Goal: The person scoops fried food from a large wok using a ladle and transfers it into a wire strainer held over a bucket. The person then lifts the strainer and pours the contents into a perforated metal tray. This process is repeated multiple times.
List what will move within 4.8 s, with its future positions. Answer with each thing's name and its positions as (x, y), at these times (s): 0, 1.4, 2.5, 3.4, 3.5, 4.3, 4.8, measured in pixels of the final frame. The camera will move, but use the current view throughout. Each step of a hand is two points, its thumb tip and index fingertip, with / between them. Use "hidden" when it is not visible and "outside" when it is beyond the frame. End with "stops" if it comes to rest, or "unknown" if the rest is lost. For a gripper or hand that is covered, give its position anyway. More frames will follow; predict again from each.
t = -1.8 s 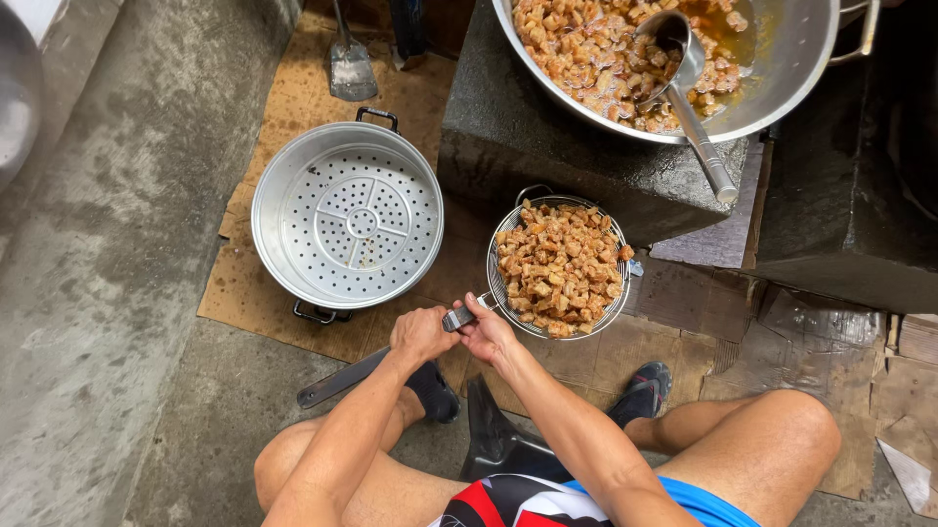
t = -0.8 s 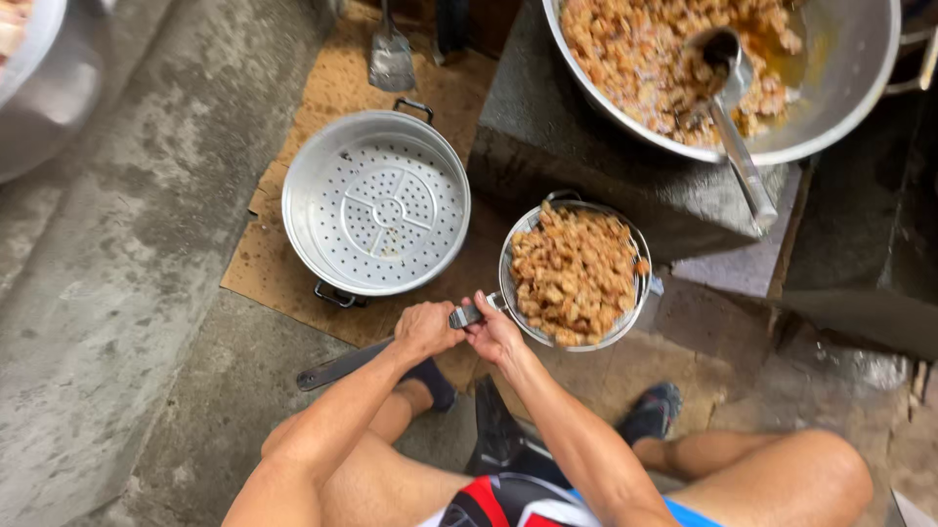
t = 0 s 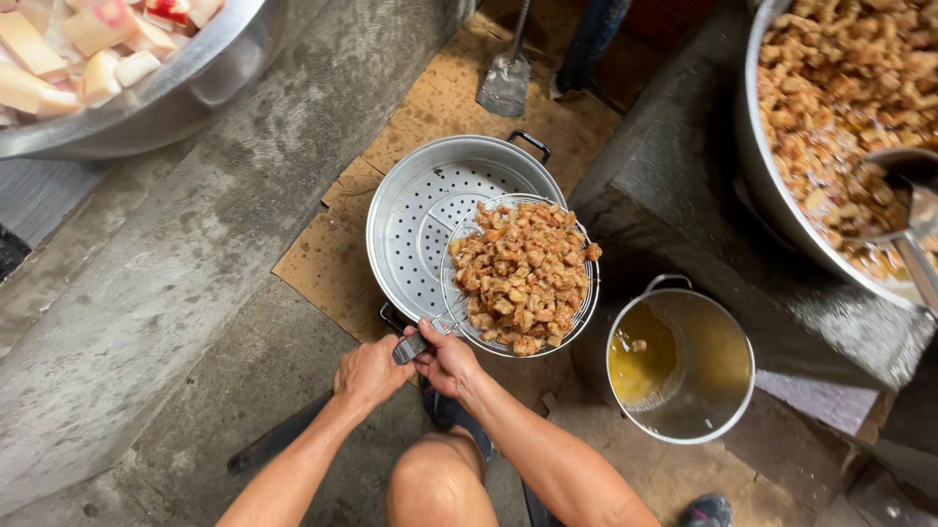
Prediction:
long-handled wire strainer: (517, 278) (465, 248) (463, 253) (467, 262) (469, 263) (500, 256) (450, 240)
left hand: (411, 364)/(393, 355) (412, 372)/(390, 360) (411, 379)/(384, 367) (411, 384)/(391, 384) (412, 384)/(391, 378) (422, 386)/(418, 376) (407, 376)/(404, 369)
right hand: (426, 319)/(419, 325) (423, 161)/(435, 155) (427, 158)/(412, 157) (436, 169)/(440, 172) (434, 167)/(437, 173) (660, 345)/(646, 298) outside

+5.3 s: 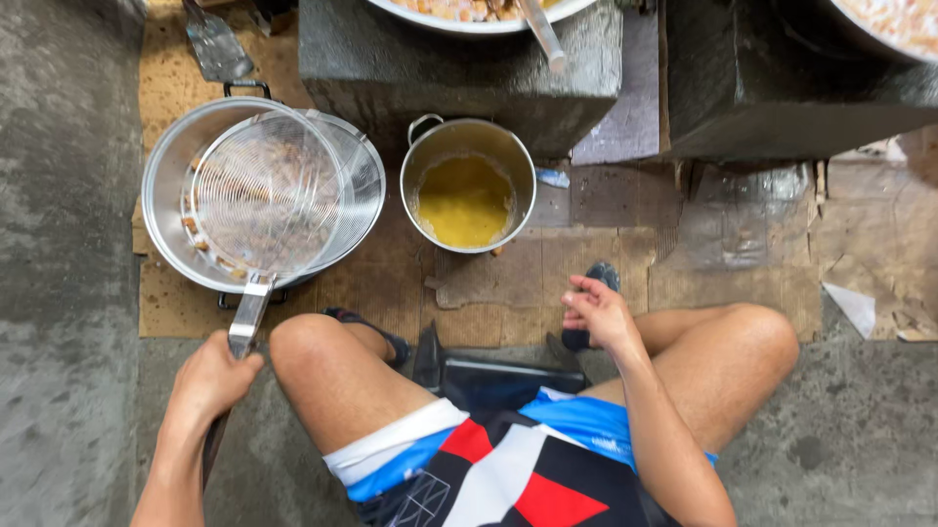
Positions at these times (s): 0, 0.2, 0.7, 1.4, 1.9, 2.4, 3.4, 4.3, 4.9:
long-handled wire strainer: (281, 198) (363, 163) (457, 176) (456, 158) (453, 159) (454, 154) (449, 157) (458, 166) (452, 164)
steel ladle: (539, 26) (539, 26) (539, 26) outside outside outside outside outside (498, 140)
left hand: (257, 355)/(238, 346) (299, 320)/(271, 303) (376, 268)/(361, 256) (301, 272)/(301, 248) (295, 274)/(290, 244) (289, 266)/(286, 249) (291, 249)/(283, 249) (301, 279)/(287, 272) (299, 285)/(284, 274)
right hand: (569, 297)/(573, 280) (578, 285)/(577, 270) (545, 74)/(596, 18) outside outside outside outside (592, 56)/(576, 52) (548, 250)/(543, 239)

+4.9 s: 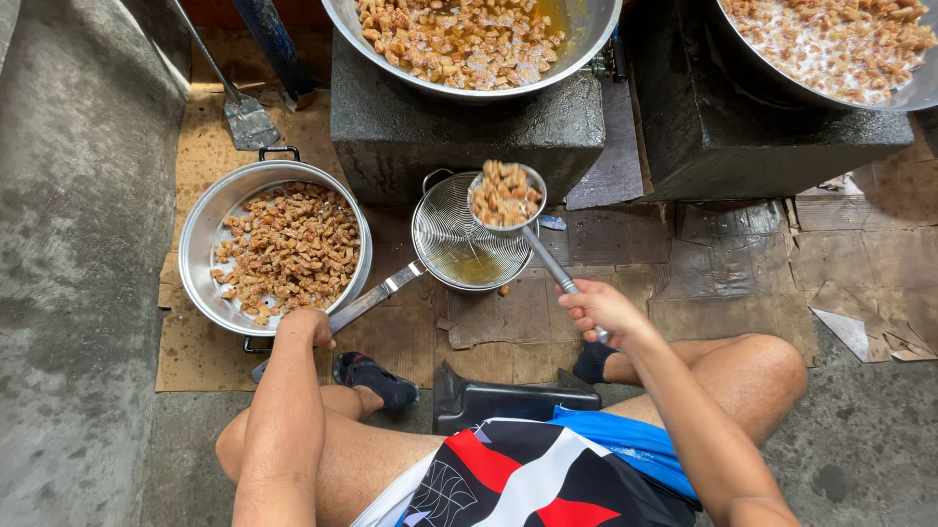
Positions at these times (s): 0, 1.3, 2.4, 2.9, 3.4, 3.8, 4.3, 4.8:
steel ladle: (513, 208) (555, 47) (450, 6) outside (514, 51) (522, 177) (524, 204) (512, 180)
left hand: (332, 346)/(318, 337) (338, 208)/(334, 212) (327, 187)/(325, 190) (326, 184)/(323, 186) (337, 193)/(334, 193) (358, 190)/(355, 192) (392, 151)/(387, 140) (397, 155)/(393, 145)
right hand: (565, 300)/(558, 291) (650, 178)/(623, 185) (475, 69)/(475, 73) (476, 39)/(481, 42) (604, 160)/(588, 158) (594, 287)/(582, 277) (572, 304)/(573, 288) (583, 293)/(583, 253)

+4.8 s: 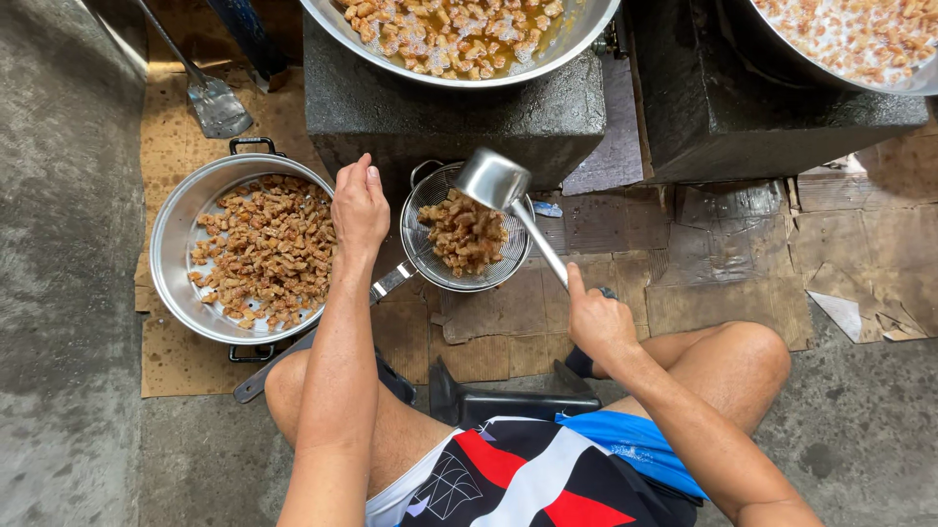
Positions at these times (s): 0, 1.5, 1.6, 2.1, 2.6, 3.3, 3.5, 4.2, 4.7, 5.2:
steel ladle: (500, 187) outside outside outside outside outside outside (525, 106) (514, 222) (513, 197)
left hand: (372, 169)/(367, 156) (308, 175)/(306, 161) (305, 177)/(304, 163) (302, 178)/(304, 164) (294, 175)/(298, 162) (290, 177)/(297, 164) (292, 178)/(299, 166) (306, 189)/(311, 178) (325, 227)/(324, 221) (332, 237)/(328, 237)
right hand: (579, 307)/(578, 264) (478, 9)/outside (502, 10)/outside outside (536, 67)/(543, 72) (449, 38)/(449, 42) (471, 59)/(481, 63) (639, 265)/(615, 248) (571, 320)/(573, 314) (562, 310)/(569, 291)

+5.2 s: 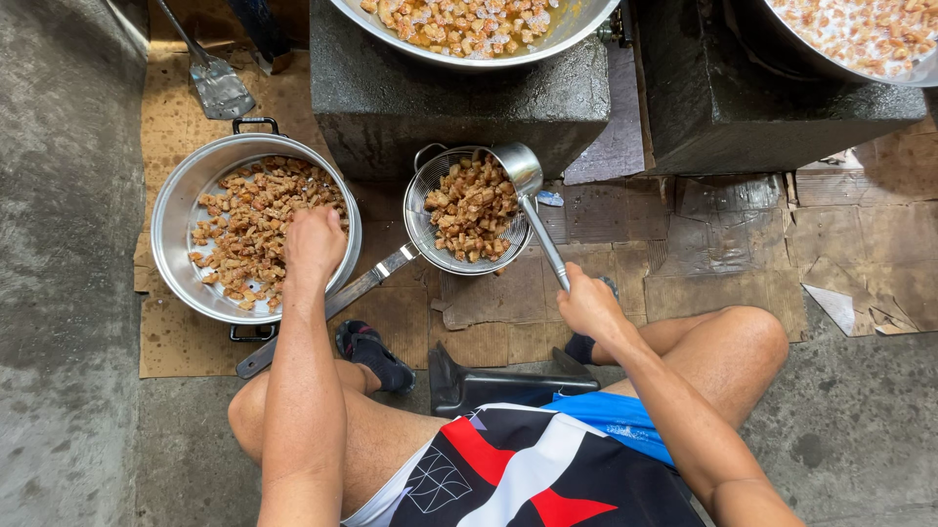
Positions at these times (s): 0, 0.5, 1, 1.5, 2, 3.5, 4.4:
steel ladle: (516, 179) (502, 182) (502, 168) (489, 172) (474, 196) outside outside
left hand: (334, 215)/(331, 216) (340, 267)/(334, 261) (343, 260)/(340, 253) (347, 257)/(342, 249) (351, 247)/(351, 242) (348, 231)/(350, 224) (335, 230)/(340, 218)
right hand: (562, 292)/(569, 274) (560, 300)/(566, 271) (564, 286)/(569, 251) (570, 301)/(571, 259) (561, 323)/(560, 282) (604, 1)/outside (446, 30)/(455, 34)

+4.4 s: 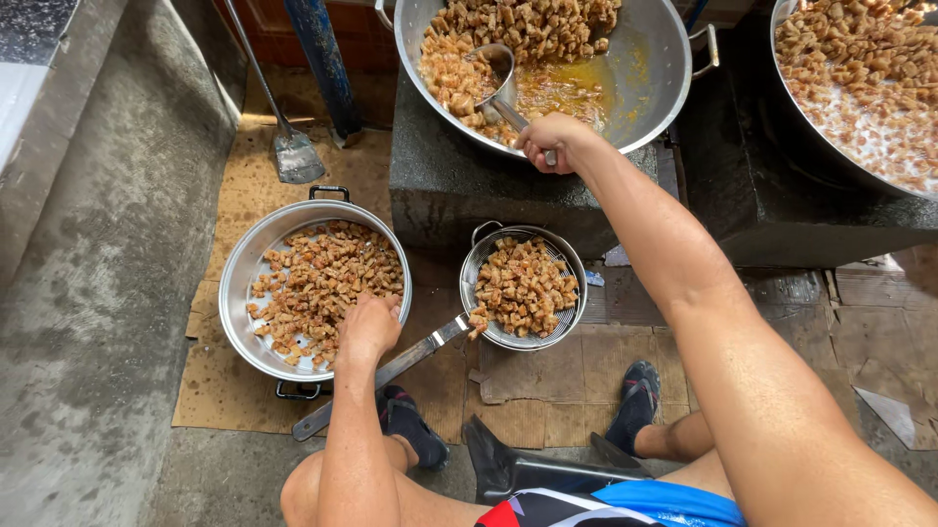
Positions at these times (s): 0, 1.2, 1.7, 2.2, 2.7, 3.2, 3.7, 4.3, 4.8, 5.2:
steel ladle: (492, 85) (587, 248) (580, 295) (572, 274) (565, 272) (554, 268) (543, 274) (563, 263) (546, 274) (568, 264)
left hand: (395, 309)/(398, 296) (396, 329)/(397, 320) (392, 335)/(397, 320) (396, 333)/(399, 323) (405, 381)/(392, 364) (410, 388)/(398, 373) stops
right hand: (517, 141)/(525, 145) (680, 392)/(662, 375) (641, 407)/(637, 397) (630, 390)/(633, 368) (624, 398)/(627, 374) (622, 391)/(627, 360) (618, 396)/(619, 364) (629, 393)/(633, 358) (627, 405)/(629, 364) (631, 391)/(637, 357)

